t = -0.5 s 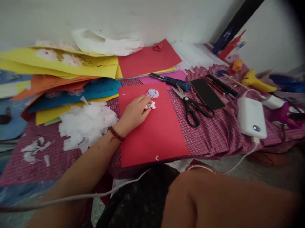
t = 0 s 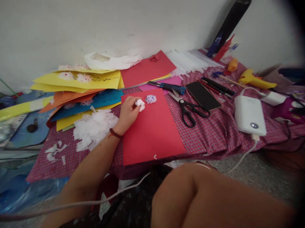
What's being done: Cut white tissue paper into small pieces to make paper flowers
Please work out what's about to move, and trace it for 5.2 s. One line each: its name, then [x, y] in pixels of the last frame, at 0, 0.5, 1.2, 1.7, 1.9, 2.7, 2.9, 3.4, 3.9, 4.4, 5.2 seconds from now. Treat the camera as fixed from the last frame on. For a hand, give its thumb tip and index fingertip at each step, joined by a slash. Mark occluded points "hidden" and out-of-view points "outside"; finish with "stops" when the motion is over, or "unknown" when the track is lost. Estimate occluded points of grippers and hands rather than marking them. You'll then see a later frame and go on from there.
white tissue paper sheet: [140, 104] [129, 94] [130, 97] [131, 106] [133, 100] [134, 103] [139, 101] [142, 101] [138, 108] [140, 103] [133, 106]
left hand: [140, 105]/[143, 102] [130, 91]/[126, 95] [122, 93]/[117, 94] [125, 95]/[124, 96] [125, 95]/[123, 94] [141, 99]/[139, 99] [140, 101]/[136, 96] [137, 98]/[135, 101] [135, 101]/[129, 97] [136, 100]/[131, 91] [119, 89]/[119, 104]

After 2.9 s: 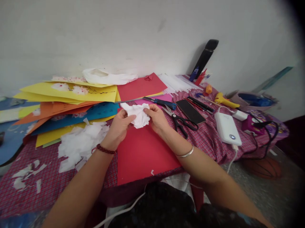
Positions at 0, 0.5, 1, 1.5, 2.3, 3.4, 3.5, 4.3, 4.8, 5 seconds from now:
white tissue paper sheet: [137, 115] [140, 116] [136, 122] [138, 118] [132, 120] [135, 123] [135, 126] [137, 115] [140, 126] [139, 129]
left hand: [139, 116]/[134, 111] [136, 113]/[133, 115] [135, 116]/[128, 111] [135, 115]/[130, 106] [120, 103]/[118, 117] [132, 113]/[121, 99] [136, 121]/[129, 101] [131, 111]/[125, 105] [138, 115]/[135, 112] [139, 114]/[136, 122]
right hand: [142, 109]/[147, 110] [143, 106]/[146, 107] [140, 110]/[143, 112] [144, 106]/[146, 109] [142, 109]/[145, 113] [136, 126]/[141, 127] [137, 129]/[143, 130] [148, 101]/[151, 107] [137, 113]/[143, 116] [136, 118]/[142, 117]

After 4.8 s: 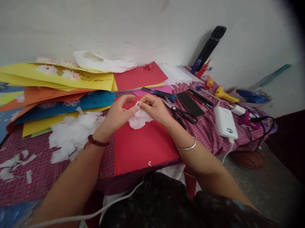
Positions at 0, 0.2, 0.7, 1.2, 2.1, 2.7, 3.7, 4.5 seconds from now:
white tissue paper sheet: [139, 117] [137, 120] [127, 107] [134, 111] [136, 102] [125, 100] [134, 100] [137, 117]
left hand: [137, 106]/[134, 102] [138, 104]/[134, 112] [114, 89]/[114, 97] [123, 94]/[122, 101] [126, 93]/[127, 96] [125, 95]/[124, 97] [114, 96]/[113, 91] [139, 109]/[137, 113]
right hand: [136, 102]/[142, 106] [135, 108]/[141, 108] [148, 104]/[146, 108] [143, 95]/[147, 98] [141, 95]/[143, 99] [144, 92]/[143, 98] [146, 91]/[148, 100] [135, 106]/[139, 108]

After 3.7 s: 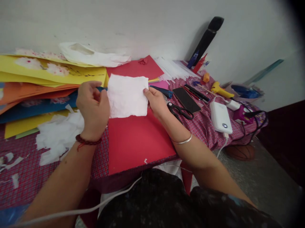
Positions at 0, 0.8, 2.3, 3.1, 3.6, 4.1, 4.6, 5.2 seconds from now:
white tissue paper sheet: [128, 96] [131, 114] [130, 103] [119, 104] [131, 122] [127, 107] [131, 109] [133, 107]
left hand: [106, 92]/[105, 87] [133, 106]/[131, 110] [116, 93]/[113, 94] [97, 85]/[99, 88] [130, 98]/[131, 97] [115, 91]/[112, 93] [115, 93]/[117, 98] [114, 92]/[114, 104]
right hand: [140, 87]/[143, 96] [129, 103]/[134, 105] [141, 85]/[146, 92] [138, 88]/[143, 96] [125, 105]/[133, 108] [135, 92]/[137, 98] [137, 89]/[141, 100] [142, 85]/[146, 97]

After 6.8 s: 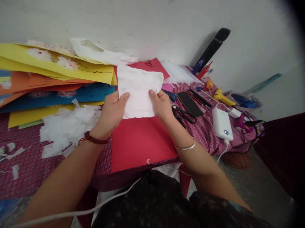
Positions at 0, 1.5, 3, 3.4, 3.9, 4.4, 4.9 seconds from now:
white tissue paper sheet: [138, 92] [136, 99] [116, 102] [132, 103] [142, 113] [132, 107] [139, 114]
right hand: [148, 88]/[147, 92] [150, 89]/[149, 95] [145, 95]/[144, 96] [144, 91]/[145, 93] [139, 104]/[141, 105] [140, 100]/[143, 96] [144, 93]/[143, 104]

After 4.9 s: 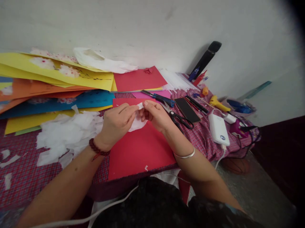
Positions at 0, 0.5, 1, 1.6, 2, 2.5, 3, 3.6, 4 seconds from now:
white tissue paper sheet: [137, 120] [138, 121] [138, 122] [135, 126] [135, 128] [133, 128] [133, 129] stops
left hand: [134, 111]/[139, 109] [134, 110]/[139, 109] [134, 110]/[140, 109] [138, 111]/[136, 111] [135, 111]/[134, 115] [132, 111]/[132, 113] [134, 112]/[135, 115] [132, 113]/[132, 117] [134, 112]/[135, 115]
right hand: [142, 100]/[142, 111] [138, 108]/[140, 110] [137, 108]/[141, 110] [137, 109]/[140, 111] [138, 112]/[139, 115] [137, 113]/[137, 116] [138, 112]/[140, 116] [137, 115]/[138, 117] [136, 113]/[139, 113]

